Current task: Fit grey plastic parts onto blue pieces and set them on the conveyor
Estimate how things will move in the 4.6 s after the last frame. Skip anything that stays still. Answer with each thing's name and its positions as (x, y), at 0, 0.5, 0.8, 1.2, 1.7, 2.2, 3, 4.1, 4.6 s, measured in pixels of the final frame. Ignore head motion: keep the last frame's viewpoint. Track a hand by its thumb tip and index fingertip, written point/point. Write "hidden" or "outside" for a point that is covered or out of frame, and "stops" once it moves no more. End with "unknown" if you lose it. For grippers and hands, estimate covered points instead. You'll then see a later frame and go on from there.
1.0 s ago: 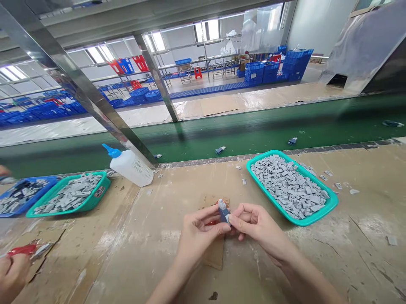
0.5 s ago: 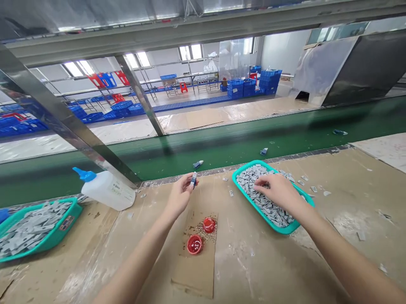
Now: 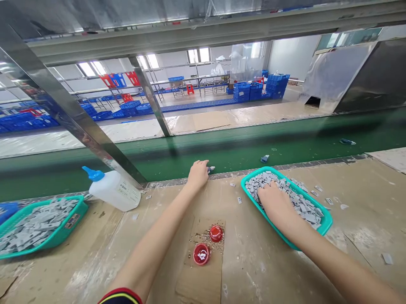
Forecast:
blue plastic piece with grey tip: (198, 184) (190, 183) (184, 182) stops
blue plastic piece with grey tip: (210, 169) (194, 177) (176, 229) (160, 249) (160, 247) (172, 250) (195, 260) (200, 171) (160, 187)
blue plastic piece with grey tip: (265, 159) (265, 159) (265, 159) (265, 159) (265, 159) (265, 159) (265, 159) hidden (186, 174)
small grey plastic part: hidden hidden (265, 193) (233, 237) (217, 235) (218, 235) (216, 251) hidden hidden
left hand: (206, 169)/(209, 162) (195, 179)/(193, 171) (187, 213)/(189, 200) (189, 233)/(182, 222) (197, 239)/(188, 229) (207, 246)/(195, 236) (215, 256)/(208, 253) (200, 177)/(206, 169) (189, 171)/(187, 167)
right hand: (270, 196)/(263, 199) (266, 197)/(263, 201) (268, 195)/(264, 196) (234, 234)/(235, 235) (219, 231)/(223, 235) (220, 235)/(223, 239) (214, 250)/(214, 247) (262, 193)/(261, 199) (245, 217)/(245, 212)

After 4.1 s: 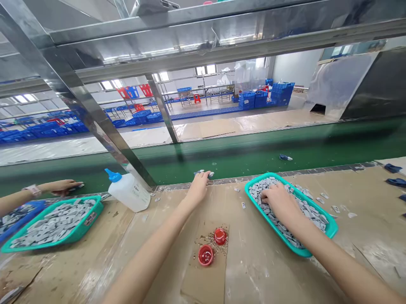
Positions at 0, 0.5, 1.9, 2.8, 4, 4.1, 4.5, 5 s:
blue plastic piece with grey tip: (206, 174) (170, 188) (170, 188) (170, 188) hidden hidden hidden hidden
blue plastic piece with grey tip: hidden (193, 178) (200, 259) (219, 243) (221, 168) (215, 170) stops
blue plastic piece with grey tip: (285, 157) (285, 157) (285, 157) (285, 157) (285, 157) (285, 157) (204, 165) (165, 236)
small grey plastic part: hidden (246, 218) (221, 249) (225, 250) hidden hidden hidden hidden
small grey plastic part: hidden hidden hidden hidden (264, 207) (250, 212) (224, 231) (223, 235)
left hand: (205, 182)/(211, 174) (195, 175)/(193, 172) (205, 262)/(202, 248) (226, 256)/(224, 231) (214, 170)/(225, 161) (214, 168)/(225, 160) (207, 167)/(210, 163) (174, 232)/(176, 224)
right hand: (265, 198)/(264, 204) (246, 219)/(247, 215) (224, 252)/(225, 253) (223, 252)/(229, 258) (264, 207)/(257, 204) (251, 212)/(247, 209) (225, 230)/(226, 234) (223, 235)/(226, 239)

